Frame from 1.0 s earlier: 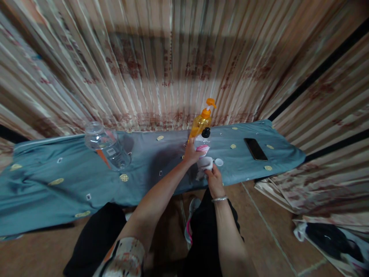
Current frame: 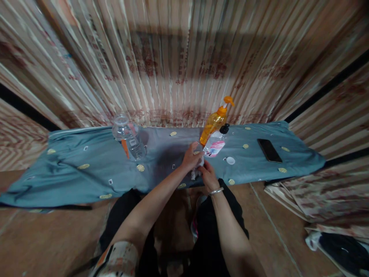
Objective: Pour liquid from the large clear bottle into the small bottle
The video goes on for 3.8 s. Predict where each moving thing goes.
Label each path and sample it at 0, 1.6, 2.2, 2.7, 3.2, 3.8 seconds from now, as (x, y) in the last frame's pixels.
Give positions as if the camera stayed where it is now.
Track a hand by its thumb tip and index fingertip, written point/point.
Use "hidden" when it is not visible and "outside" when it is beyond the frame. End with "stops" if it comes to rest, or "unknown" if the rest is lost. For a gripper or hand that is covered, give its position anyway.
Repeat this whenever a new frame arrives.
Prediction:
large clear bottle with orange handle: (129, 139) (129, 139) (132, 137) (145, 145) (143, 152) (146, 153)
white bottle cap: (231, 160) hidden (150, 164) (153, 132) (156, 143) (161, 148)
white tissue: (197, 167) (160, 174) stops
left hand: (203, 153)/(199, 144) (144, 166)/(141, 157) (146, 145)/(119, 130) (154, 154)/(142, 137) (152, 158)/(147, 142) (152, 159)/(149, 143)

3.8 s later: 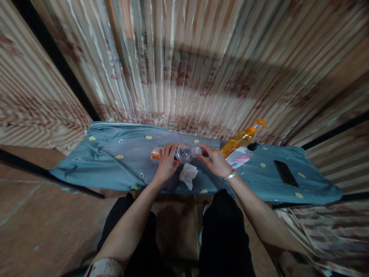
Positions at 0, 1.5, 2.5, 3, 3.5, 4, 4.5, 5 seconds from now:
large clear bottle with orange handle: (176, 154) (176, 155) (177, 150) (182, 152) (182, 153) (181, 157) (184, 157) (186, 162)
white bottle cap: (197, 152) (198, 154) (186, 138) (185, 135) (187, 133) (183, 135) stops
white tissue: (188, 175) (188, 175) (188, 169) (191, 153) (190, 163) (188, 171) (196, 161) (194, 150)
left hand: (177, 160)/(178, 145) (177, 162)/(180, 146) (181, 159)/(172, 140) (187, 161)/(176, 143) (183, 161)/(173, 142) (185, 160)/(172, 144) (187, 161)/(180, 146) (187, 162)/(178, 148)
right hand: (196, 155)/(195, 148) (196, 158)/(196, 151) (189, 174)/(186, 164) (195, 144)/(191, 133) unknown

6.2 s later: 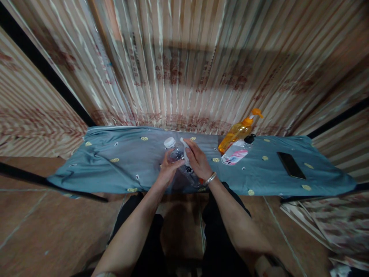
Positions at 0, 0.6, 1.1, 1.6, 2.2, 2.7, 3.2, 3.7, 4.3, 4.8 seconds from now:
large clear bottle with orange handle: (181, 162) (180, 161) (177, 159) (177, 159) (157, 157) (141, 148) (141, 149) (146, 145) stops
white bottle cap: (170, 142) (176, 142) (168, 141) (166, 143) (127, 136) (139, 132) (138, 133) (143, 130) stops
white tissue: (186, 153) (186, 155) (187, 166) (191, 162) (183, 176) (208, 153) (204, 168) (188, 163) (167, 156) (225, 170)
left hand: (184, 162)/(175, 150) (186, 165)/(175, 147) (181, 164)/(169, 150) (181, 167)/(172, 152) (152, 152)/(148, 146) (155, 149)/(137, 137) (155, 152)/(136, 138) (159, 151)/(145, 139) stops
right hand: (187, 150)/(181, 141) (188, 150)/(182, 139) (188, 150)/(181, 146) (188, 145)/(179, 145) (181, 163)/(171, 167) (207, 157)/(204, 151) (211, 179)/(202, 170) (174, 184)/(163, 175) (172, 167)/(165, 161) (227, 177)/(222, 168)

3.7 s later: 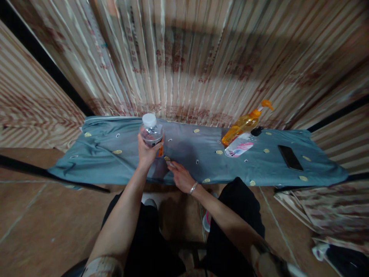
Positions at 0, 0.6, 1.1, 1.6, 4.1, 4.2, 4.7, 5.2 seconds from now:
white tissue: (191, 155) (170, 148) (228, 162) (183, 179) (183, 168) stops
smartphone: (290, 158) (290, 158) (290, 158) (290, 158) hidden hidden hidden (262, 211)
right hand: (177, 175)/(166, 167) (175, 159)/(168, 153) (229, 168)/(224, 160) (185, 183)/(176, 174) unknown

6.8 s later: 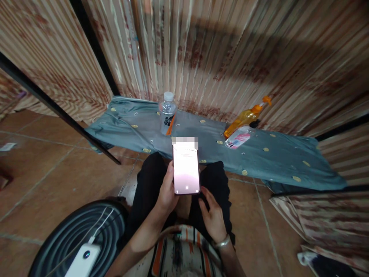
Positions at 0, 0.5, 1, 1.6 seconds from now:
right hand: (201, 199)/(199, 188) (187, 187)/(188, 167) (183, 186)/(187, 168) (191, 183)/(189, 167)

